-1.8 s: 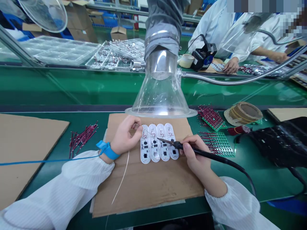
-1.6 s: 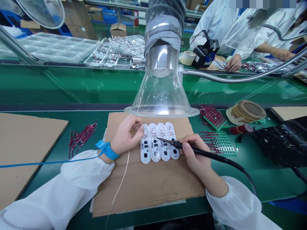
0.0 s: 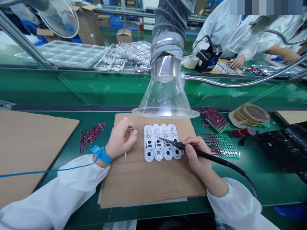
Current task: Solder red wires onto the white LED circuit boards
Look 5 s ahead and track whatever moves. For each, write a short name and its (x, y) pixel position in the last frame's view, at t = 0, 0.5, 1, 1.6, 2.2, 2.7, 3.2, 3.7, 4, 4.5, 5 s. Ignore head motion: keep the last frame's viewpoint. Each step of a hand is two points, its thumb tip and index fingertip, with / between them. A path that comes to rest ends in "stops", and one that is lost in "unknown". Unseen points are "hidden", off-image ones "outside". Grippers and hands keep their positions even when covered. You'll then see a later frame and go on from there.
black soldering iron: (191, 150) (183, 152) (179, 152) (179, 152) (176, 152) (187, 153) (193, 174) (221, 179) (224, 183) (222, 185) (220, 185)
thin solder wire: (126, 155) (125, 157) (125, 158) (123, 158) (125, 159) (148, 146) (162, 163) (127, 166) (127, 164) (127, 167) (128, 167)
left hand: (135, 130)/(134, 133) (135, 128)/(135, 131) (138, 130)/(137, 133) (136, 130)/(135, 133) (137, 131)/(136, 134) (145, 143)/(145, 146) (154, 159)/(151, 161) (146, 134)/(144, 134) (147, 136)/(146, 136) (149, 138)/(148, 139) (151, 139)/(149, 140)
right hand: (184, 144)/(182, 145) (175, 145)/(174, 148) (171, 144)/(170, 148) (172, 144)/(171, 148) (166, 147)/(166, 147) (177, 151)/(171, 148) (184, 167)/(181, 171) (207, 171)/(216, 166) (217, 176)/(214, 176) (213, 176)/(211, 176) (212, 176)/(210, 176)

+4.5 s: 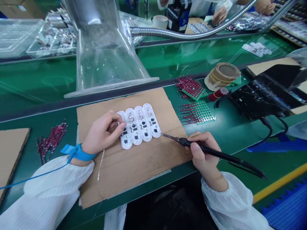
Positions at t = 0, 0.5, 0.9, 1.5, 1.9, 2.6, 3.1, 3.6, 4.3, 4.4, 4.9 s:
black soldering iron: (199, 147) (197, 148) (196, 148) (194, 147) (192, 148) (188, 149) (187, 149) (186, 149) (184, 150) (184, 150) (184, 157)
right hand: (190, 142)/(189, 142) (189, 142)/(188, 142) (186, 143)/(186, 142) (184, 144)/(184, 142) (183, 145)/(183, 143) (179, 145)/(178, 144) (178, 145)/(177, 144) (176, 146)/(175, 145) (174, 148)/(173, 145) (174, 149)/(173, 146) (175, 151)/(175, 148)

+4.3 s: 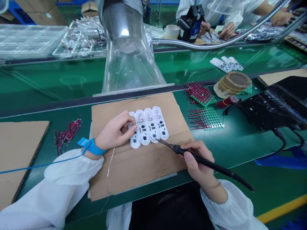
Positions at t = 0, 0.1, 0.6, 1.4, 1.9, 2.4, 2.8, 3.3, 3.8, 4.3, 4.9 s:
black soldering iron: (192, 155) (192, 155) (192, 161) (182, 159) (181, 159) (181, 159) (183, 158) (174, 159) (175, 158) (173, 158) (170, 158)
thin solder wire: (112, 157) (112, 158) (111, 158) (111, 158) (111, 158) (110, 159) (110, 158) (105, 160) stops
left hand: (135, 126)/(133, 128) (135, 126)/(133, 128) (131, 124)/(129, 127) (133, 126)/(132, 129) (133, 127)/(132, 130) (134, 129)/(132, 132) (131, 129)/(129, 131) (128, 131)/(126, 133) (129, 131)/(127, 134) (129, 132)/(127, 135) (129, 134)/(127, 136)
right hand: (182, 152)/(181, 149) (181, 153)/(181, 150) (183, 155)/(183, 151) (173, 154)/(172, 152) (172, 154)/(171, 152) (171, 154)/(170, 152) (173, 154)/(172, 151) (166, 155)/(164, 153) (166, 154)/(164, 152) (163, 154)/(162, 153) (161, 154)/(160, 152)

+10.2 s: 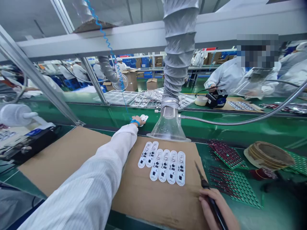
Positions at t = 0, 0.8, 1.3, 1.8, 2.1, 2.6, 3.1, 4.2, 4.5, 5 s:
black soldering iron: hidden (185, 178) (183, 180) (182, 180) (181, 180) (184, 171) (196, 169) (191, 172) (192, 172) (189, 172)
thin solder wire: hidden (113, 172) (115, 180) (118, 189) (120, 197) (125, 182) (128, 170) stops
white oval LED board: (156, 165) (156, 165) (156, 165) (164, 168) (171, 172) stops
white oval LED board: (165, 165) (165, 165) (165, 165) (172, 167) (179, 167) stops
white oval LED board: (173, 167) (173, 167) (173, 167) (180, 167) (187, 168) stops
white oval LED board: (181, 168) (181, 168) (181, 168) (188, 167) (195, 169) (195, 168) stops
pair of white oval LED boards: (143, 119) (139, 139) (136, 148) (142, 154) (147, 156) stops
left hand: (145, 122)/(142, 119) (137, 145)/(132, 140) (133, 150)/(129, 150) (138, 153)/(136, 154) (150, 162)/(150, 165) (162, 167)/(158, 172) (145, 145)/(143, 145) stops

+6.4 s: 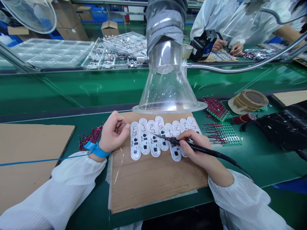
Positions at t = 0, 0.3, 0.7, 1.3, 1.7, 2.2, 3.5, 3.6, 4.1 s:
black soldering iron: (187, 145) (190, 144) (184, 146) (190, 145) (178, 143) (176, 143) (179, 143) (179, 142) (172, 142)
thin solder wire: (122, 158) (121, 158) (122, 158) (122, 157) (121, 156) (121, 155) (121, 157) (120, 157) (108, 156)
left hand: (128, 124)/(126, 126) (126, 123)/(125, 125) (127, 123)/(125, 125) (125, 122)/(124, 124) (123, 121)/(121, 123) (125, 123)/(123, 125) (125, 123)/(123, 125) (122, 122)/(120, 125) (112, 126)/(111, 129)
right hand: (179, 140)/(177, 140) (182, 139)/(181, 140) (176, 140)/(175, 142) (182, 140)/(180, 140) (169, 136)/(168, 139) (167, 137)/(166, 138) (171, 137)/(169, 137) (172, 136)/(171, 137) (165, 137)/(164, 139)

